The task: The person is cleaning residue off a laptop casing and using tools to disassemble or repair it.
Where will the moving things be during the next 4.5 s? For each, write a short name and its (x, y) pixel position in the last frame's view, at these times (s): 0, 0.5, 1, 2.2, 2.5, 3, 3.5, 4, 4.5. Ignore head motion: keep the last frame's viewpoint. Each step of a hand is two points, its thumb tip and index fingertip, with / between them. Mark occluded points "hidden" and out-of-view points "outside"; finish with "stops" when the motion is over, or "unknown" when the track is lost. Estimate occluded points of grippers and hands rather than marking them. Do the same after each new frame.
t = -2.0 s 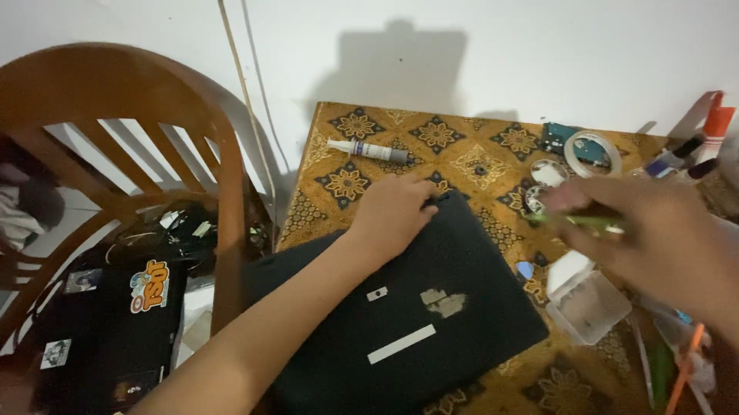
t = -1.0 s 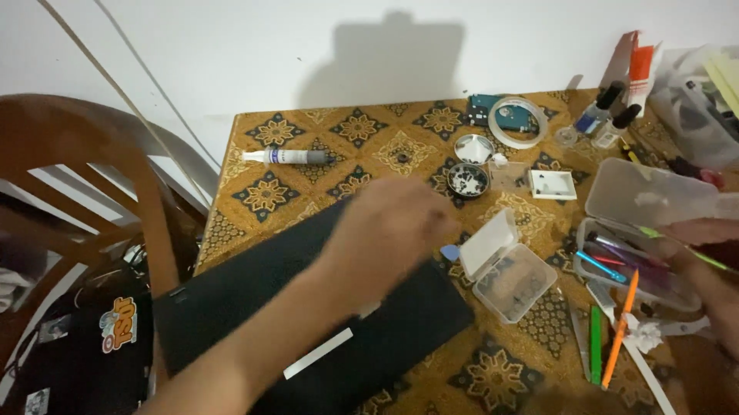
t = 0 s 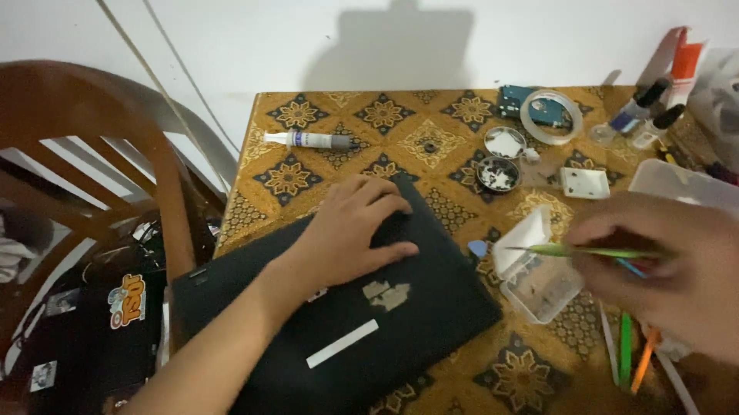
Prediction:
green precision screwdriver: (583, 251) (469, 221) (450, 224) (446, 242) (341, 276) (317, 279) hidden hidden hidden
left hand: (416, 250)/(409, 210) (422, 268)/(420, 209) (422, 269)/(420, 209) (364, 247)/(375, 202) (288, 289)/(293, 217) (297, 305)/(293, 230) (296, 306)/(289, 230) stops
right hand: (583, 258)/(566, 242) (466, 231)/(461, 234) (455, 231)/(459, 239) (417, 262)/(423, 255) (325, 293)/(340, 294) (306, 290)/(334, 296) (313, 283)/(332, 300) (313, 281)/(337, 295) (353, 266)/(349, 294)

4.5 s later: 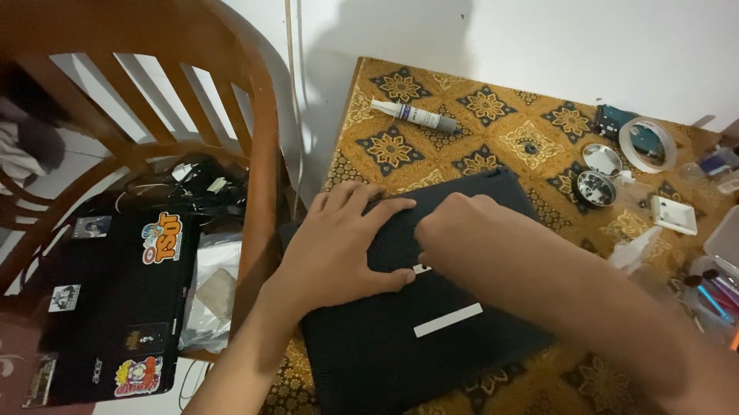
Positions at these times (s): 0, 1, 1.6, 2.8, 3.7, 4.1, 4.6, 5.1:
left hand: (413, 276)/(412, 203) (414, 276)/(412, 203) (415, 273)/(414, 201) (419, 276)/(425, 219) (424, 287)/(427, 242) stops
right hand: (474, 249)/(474, 275) (459, 258)/(448, 255) (461, 252)/(402, 240) (465, 261)/(442, 244) (456, 263)/(443, 254) (449, 264)/(440, 257) (450, 265)/(441, 259) (449, 261)/(435, 253)

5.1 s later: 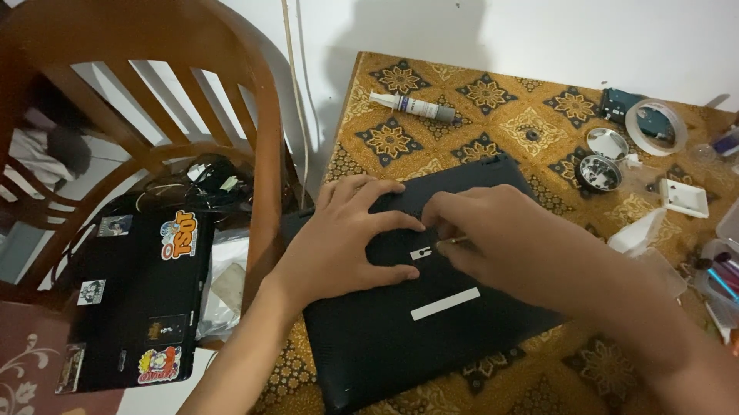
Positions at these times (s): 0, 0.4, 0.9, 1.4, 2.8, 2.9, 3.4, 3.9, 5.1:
green precision screwdriver: (456, 240) (455, 245) (577, 90) (527, 94) (461, 233) (455, 241) (458, 238) (473, 230) (501, 259)
small dark ring magnet: (532, 135) (532, 135) (532, 135) hidden (430, 249) (426, 252) (427, 250) (427, 254) hidden
left hand: (417, 273)/(420, 231) (418, 274)/(419, 231) (415, 271)/(418, 232) (414, 274)/(417, 226) (415, 276)/(416, 217) (416, 276)/(416, 217) (415, 278)/(415, 215) (414, 266)/(416, 238) (397, 224)/(401, 221)
right hand: (442, 246)/(429, 239) (443, 252)/(436, 244) (561, 91)/(598, 146) (537, 141)/(541, 114) (439, 260)/(475, 268) (435, 265)/(467, 269) (431, 262)/(466, 271) (441, 267)/(439, 239) (515, 289)/(515, 240)

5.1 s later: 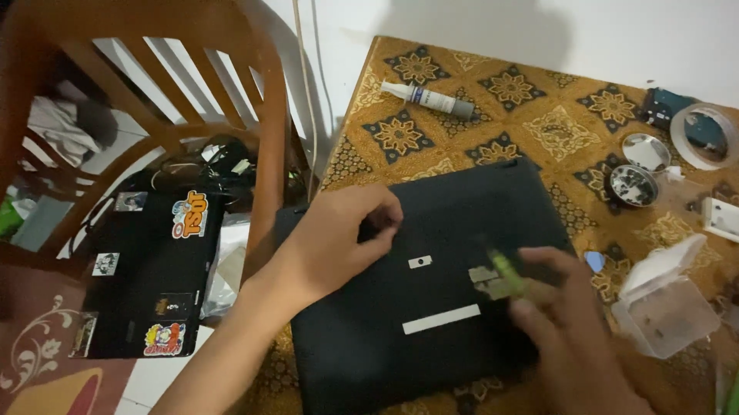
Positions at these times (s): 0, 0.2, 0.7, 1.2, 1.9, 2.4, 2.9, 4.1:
green precision screwdriver: (508, 274) (567, 269) (495, 233) (473, 245) (459, 247) (447, 237) (448, 241) (457, 236)
left hand: (393, 232)/(398, 229) (395, 229)/(401, 223) (389, 259)/(403, 257) (382, 257)/(395, 249) (374, 231)/(370, 240) (374, 230)/(374, 236) stops
right hand: (520, 309)/(526, 255) (554, 309)/(545, 254) (482, 233)/(518, 197) (462, 255)/(487, 207) (450, 270)/(487, 221) (436, 265)/(464, 218) (436, 263)/(467, 214) (452, 260)/(480, 208)

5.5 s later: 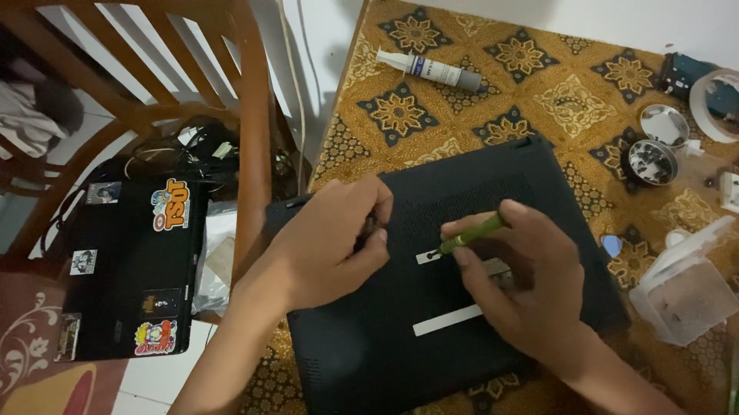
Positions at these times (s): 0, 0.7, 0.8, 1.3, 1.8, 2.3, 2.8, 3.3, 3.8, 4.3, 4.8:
green precision screwdriver: (473, 234) (580, 184) (603, 187) (564, 218) (584, 198) (577, 211) (539, 232) (554, 204) (582, 193) (589, 195) (576, 212)
small dark ring magnet: (369, 226) (441, 240) (453, 242) (514, 254) (512, 259) (509, 256) (511, 259) (507, 261) (501, 258) stops
left hand: (385, 229)/(374, 235) (508, 226)/(514, 195) (520, 217)/(522, 186) (529, 252)/(567, 243) (528, 253)/(545, 233) (524, 249)/(547, 225) (528, 252)/(555, 230) (524, 255)/(542, 231) (510, 254)/(528, 226) (508, 253)/(524, 226) (511, 251)/(518, 224)
right hand: (464, 255)/(504, 202) (580, 183)/(639, 146) (606, 187)/(659, 140) (553, 225)/(606, 166) (569, 207)/(633, 150) (567, 215)/(623, 155) (539, 237)/(580, 170) (547, 208)/(594, 152) (578, 198)/(632, 146) (590, 194)/(642, 144) (573, 215)/(626, 158)

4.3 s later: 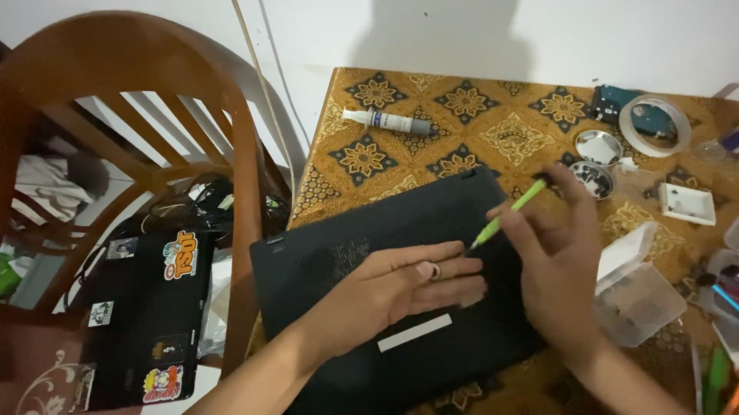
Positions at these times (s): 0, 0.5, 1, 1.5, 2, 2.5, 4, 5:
green precision screwdriver: (508, 213) (497, 228) (494, 232) (475, 249) (465, 247) (483, 230) (505, 229) (491, 242)
left hand: (431, 264)/(460, 243) (431, 261)/(456, 242) (433, 267)/(468, 250) (433, 263)/(468, 243) (435, 256)/(472, 237) (440, 266)/(476, 263) (431, 257)/(463, 242) (448, 276)/(457, 268)
right hand: (505, 212)/(544, 168) (494, 230)/(530, 181) (492, 233)/(531, 184) (472, 256)/(511, 198) (463, 255)/(499, 197) (475, 231)/(512, 184) (507, 232)/(543, 184) (499, 229)/(507, 210)

